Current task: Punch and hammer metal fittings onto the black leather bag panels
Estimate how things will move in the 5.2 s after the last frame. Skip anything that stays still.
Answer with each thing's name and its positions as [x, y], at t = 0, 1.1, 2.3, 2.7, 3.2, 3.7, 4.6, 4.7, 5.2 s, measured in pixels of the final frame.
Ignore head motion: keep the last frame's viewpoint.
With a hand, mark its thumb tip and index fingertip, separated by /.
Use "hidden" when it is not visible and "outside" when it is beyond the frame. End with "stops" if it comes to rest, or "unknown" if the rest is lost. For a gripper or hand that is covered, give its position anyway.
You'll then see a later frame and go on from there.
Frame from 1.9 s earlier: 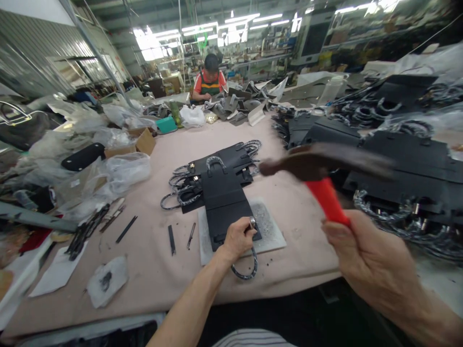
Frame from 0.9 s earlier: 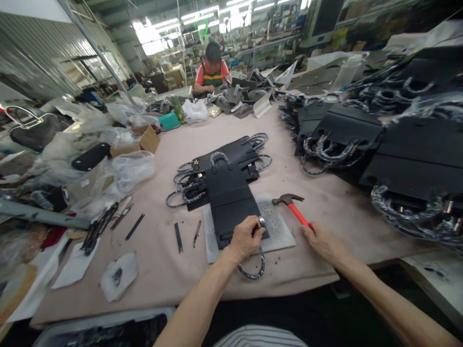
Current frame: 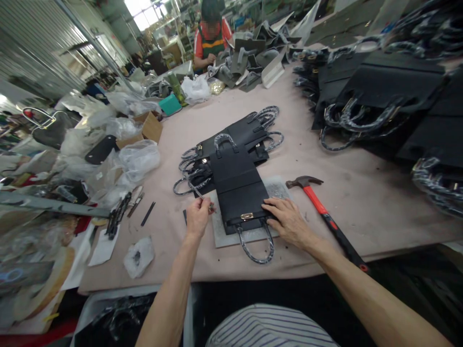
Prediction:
T-shaped two-prong metal punch: [198, 194] [177, 226] stops
flat dark steel punch: [185, 216] [185, 216] [185, 216] [185, 216] [192, 222] [184, 220] [182, 228] [192, 224] [232, 219]
left hand: [210, 196]/[211, 203] [240, 223]/[237, 222] [218, 230]/[227, 223] [189, 221]/[188, 222] [192, 230]/[192, 227] [191, 223]/[189, 218] [191, 227]/[189, 223] [201, 223]/[199, 219] [238, 221]/[240, 216]
right hand: [271, 219]/[262, 208] [260, 216]/[257, 216] [266, 212]/[256, 206] [259, 208]/[255, 209] stops

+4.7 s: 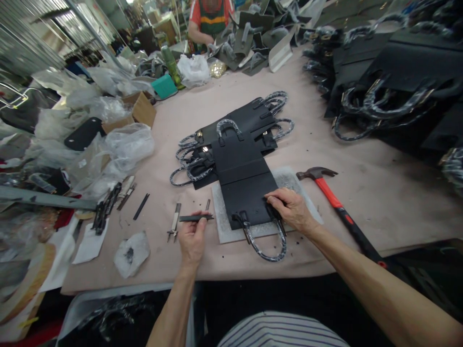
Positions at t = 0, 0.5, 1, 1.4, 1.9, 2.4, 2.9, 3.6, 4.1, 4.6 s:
red and black claw hammer: [336, 204] [336, 204] [336, 204] [336, 204] [336, 204] [338, 214] [310, 221] [338, 203] [323, 206] [335, 206]
flat dark steel punch: [195, 218] [244, 212] [248, 212] [249, 211] [252, 213] stops
left hand: [204, 217]/[201, 212] [246, 214]/[248, 210] [247, 215]/[250, 209] [248, 214]/[251, 210] [252, 214]/[257, 210] stops
right hand: [270, 198]/[265, 200] [270, 197]/[265, 200] [270, 197]/[265, 199] [270, 197]/[265, 199] [288, 195]/[282, 192] [323, 212]/[327, 212] [309, 229]/[326, 239] [327, 194]/[332, 212] [316, 212]/[331, 222] [312, 201]/[310, 191]

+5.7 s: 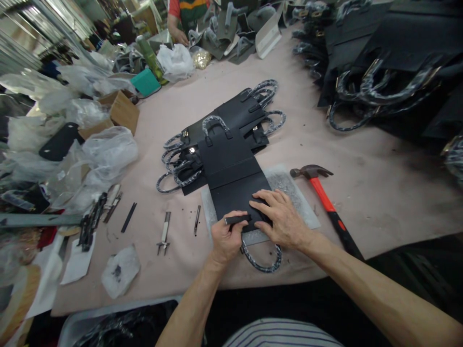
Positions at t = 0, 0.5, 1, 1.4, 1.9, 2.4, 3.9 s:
red and black claw hammer: [328, 207] [328, 207] [328, 207] [331, 210] [359, 213] [340, 250] [344, 208]
flat dark steel punch: [236, 220] [238, 219] [247, 212] [246, 213] [247, 206] [249, 207] [174, 203]
left hand: [243, 220]/[244, 216] [244, 220]/[247, 217] [249, 218]/[255, 213] [248, 218]/[253, 215] [249, 217]/[251, 215] [249, 217]/[253, 215] [181, 211]/[181, 211]
right hand: [258, 222]/[249, 204] [258, 222]/[250, 204] [257, 222]/[249, 205] [322, 216]/[327, 211] [341, 217]/[336, 227] [352, 260]/[366, 264] [258, 219]/[249, 205]

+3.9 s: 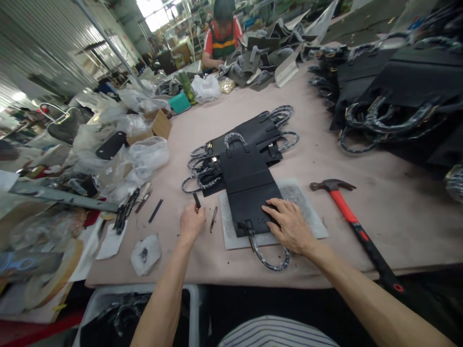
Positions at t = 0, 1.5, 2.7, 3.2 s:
red and black claw hammer: [352, 220] [352, 220] [346, 220] [410, 183]
flat dark steel punch: [197, 201] [203, 214] stops
thin round metal punch: [213, 219] [250, 212] [260, 216] [259, 214]
left hand: [203, 208]/[202, 209] [253, 213]/[255, 213] [259, 218]/[264, 219] [259, 218]/[264, 220]
right hand: [270, 222]/[263, 209] [269, 221]/[263, 208] [336, 208]/[338, 221] [341, 209]/[341, 218]

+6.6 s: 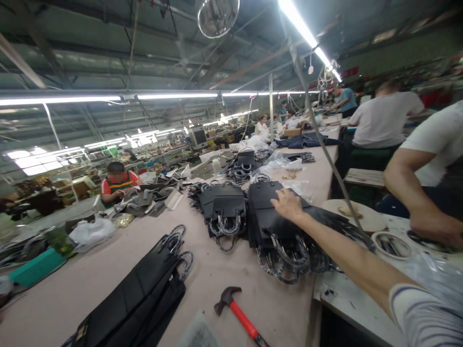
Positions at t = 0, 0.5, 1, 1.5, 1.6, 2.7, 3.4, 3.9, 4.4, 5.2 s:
black leather bag panel with handles: [273, 210] [264, 203] stops
black leather bag panel with handles: [130, 294] [130, 294] [130, 294] [130, 294] [130, 294] [135, 291] [136, 292] [126, 311] [137, 309] outside
right hand: [273, 201]/[275, 195] [275, 263]/[263, 248] [277, 250]/[267, 247] [200, 323]/[196, 310] [170, 342]/[166, 332] outside outside outside outside outside

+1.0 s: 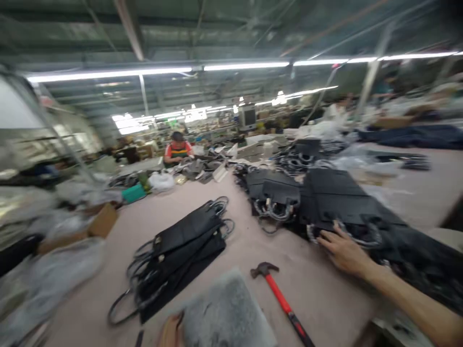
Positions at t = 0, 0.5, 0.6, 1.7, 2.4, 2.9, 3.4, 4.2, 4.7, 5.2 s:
black leather bag panel with handles: [187, 229] [187, 229] [187, 229] [190, 230] [190, 231] [189, 239] [194, 241] [195, 289] [198, 297] [194, 301]
thin round metal punch: hidden [185, 326] [185, 325] [190, 325] [188, 321] [186, 320] [185, 319] outside outside hidden
left hand: [188, 311]/[186, 303] [179, 337]/[184, 330] [180, 337]/[184, 332] [185, 337]/[187, 319] [180, 333]/[185, 321] [181, 328]/[186, 320] [180, 331]/[186, 328] outside outside outside
right hand: [330, 250]/[316, 242] [239, 273]/[235, 262] [214, 274]/[210, 265] [136, 269]/[141, 261] [144, 276]/[145, 272] [194, 289]/[189, 296] [216, 279]/[216, 289] outside outside outside

